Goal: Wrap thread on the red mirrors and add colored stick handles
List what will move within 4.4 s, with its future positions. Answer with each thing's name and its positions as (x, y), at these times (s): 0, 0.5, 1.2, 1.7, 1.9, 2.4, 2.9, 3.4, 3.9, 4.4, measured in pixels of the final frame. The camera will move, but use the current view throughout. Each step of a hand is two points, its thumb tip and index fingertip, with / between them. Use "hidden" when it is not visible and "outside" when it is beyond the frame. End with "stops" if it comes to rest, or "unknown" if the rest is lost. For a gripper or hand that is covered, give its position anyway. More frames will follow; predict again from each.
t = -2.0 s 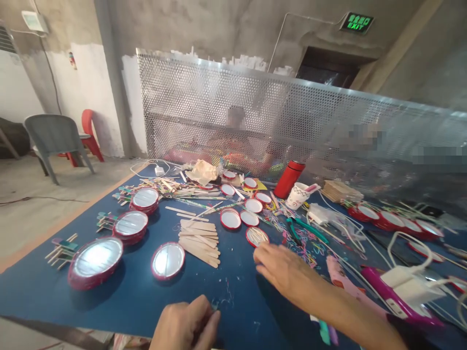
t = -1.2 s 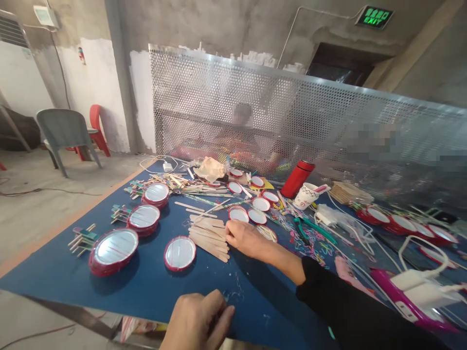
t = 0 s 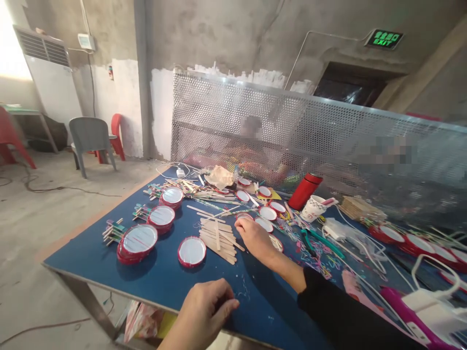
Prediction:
round red-rimmed mirror: (244, 218) (244, 218) (249, 231) (270, 276) stops
small elastic thread loop: hidden hidden hidden hidden (296, 250) (295, 249) (230, 286) (234, 287) (233, 288) (228, 290)
left hand: (231, 298)/(231, 310) (232, 301)/(231, 312) (231, 296)/(230, 310) (233, 293)/(229, 308) (234, 292)/(229, 307) (235, 292)/(229, 306) (229, 283)/(226, 296) (232, 286)/(229, 293) (231, 285)/(225, 294) (232, 282)/(223, 289)
right hand: (241, 226)/(234, 229) (238, 235)/(237, 235) (258, 240)/(254, 245) (298, 255)/(300, 253) (292, 254)/(295, 248) (285, 247)/(288, 248) (232, 289)/(232, 297) (235, 285)/(235, 294) (234, 284)/(237, 295) (225, 291)/(228, 301)

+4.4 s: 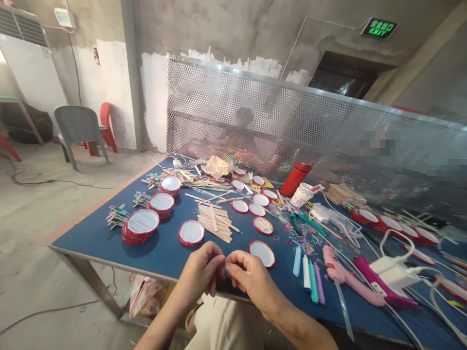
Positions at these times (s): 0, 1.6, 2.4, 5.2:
round red-rimmed mirror: (262, 254) (262, 254) (235, 262) (231, 266)
small elastic thread loop: (225, 262) hidden (230, 273) hidden
left hand: (228, 254)/(220, 262) (235, 265)/(227, 275) (233, 254)/(229, 253) (227, 249)/(219, 254)

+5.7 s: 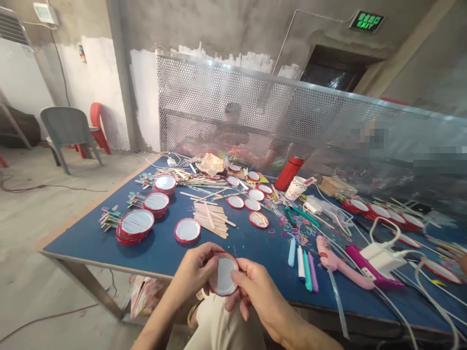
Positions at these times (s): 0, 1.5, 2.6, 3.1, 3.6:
small elastic thread loop: hidden (284, 221) (221, 249) (229, 245) (224, 247)
right hand: (225, 268)/(223, 272) (280, 229)/(282, 221) (223, 246)/(225, 254) (230, 230)/(231, 241) (225, 244)/(226, 251)

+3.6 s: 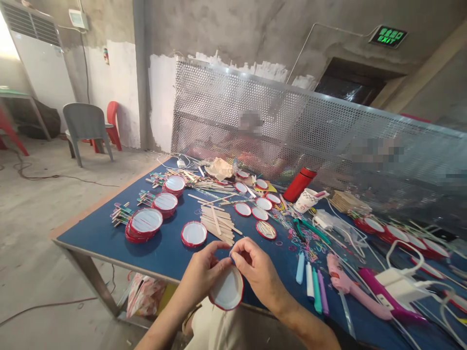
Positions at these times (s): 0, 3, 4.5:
round red-rimmed mirror: (226, 287) (228, 276) (223, 287)
small elastic thread loop: (231, 254) (236, 289) (229, 258)
left hand: (232, 258)/(231, 255) (224, 253)/(224, 258) (228, 264)/(230, 257)
right hand: (233, 251)/(234, 258) (252, 297)/(250, 310) (231, 258)/(231, 265)

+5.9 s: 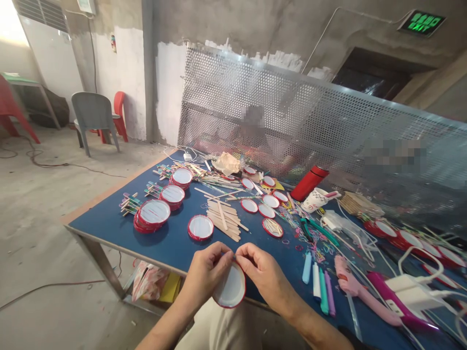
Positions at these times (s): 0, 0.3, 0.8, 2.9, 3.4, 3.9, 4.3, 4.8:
round red-rimmed mirror: (229, 284) (229, 283) (224, 287) (231, 273) (226, 274) (228, 274) (229, 282) (228, 286)
small elastic thread loop: (234, 256) (235, 249) (230, 252) (235, 289) hidden hidden hidden hidden
small elastic thread loop: hidden hidden hidden hidden hidden (298, 228) (246, 251) (233, 256)
left hand: (232, 252)/(233, 262) (230, 251)/(230, 260) (234, 254)/(229, 263) (226, 248)/(225, 255) (232, 252)/(232, 250) (234, 253)/(231, 261) (234, 256)/(236, 253) (238, 255)/(228, 266)
right hand: (236, 253)/(238, 264) (236, 246)/(235, 253) (225, 250)/(229, 256) unknown

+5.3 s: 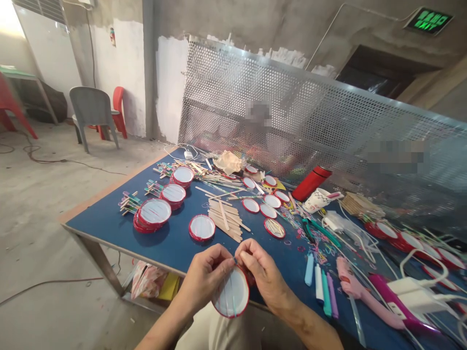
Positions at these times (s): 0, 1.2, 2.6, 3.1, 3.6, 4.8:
round red-rimmed mirror: (231, 291) (233, 283) (237, 280) (274, 263) hidden (272, 224)
small elastic thread loop: (236, 261) (237, 288) hidden hidden hidden hidden
left hand: (237, 258)/(230, 270) (229, 254)/(230, 262) (229, 250)/(230, 250) (236, 259)/(234, 269) (234, 259)/(234, 273) (243, 274)/(222, 290)

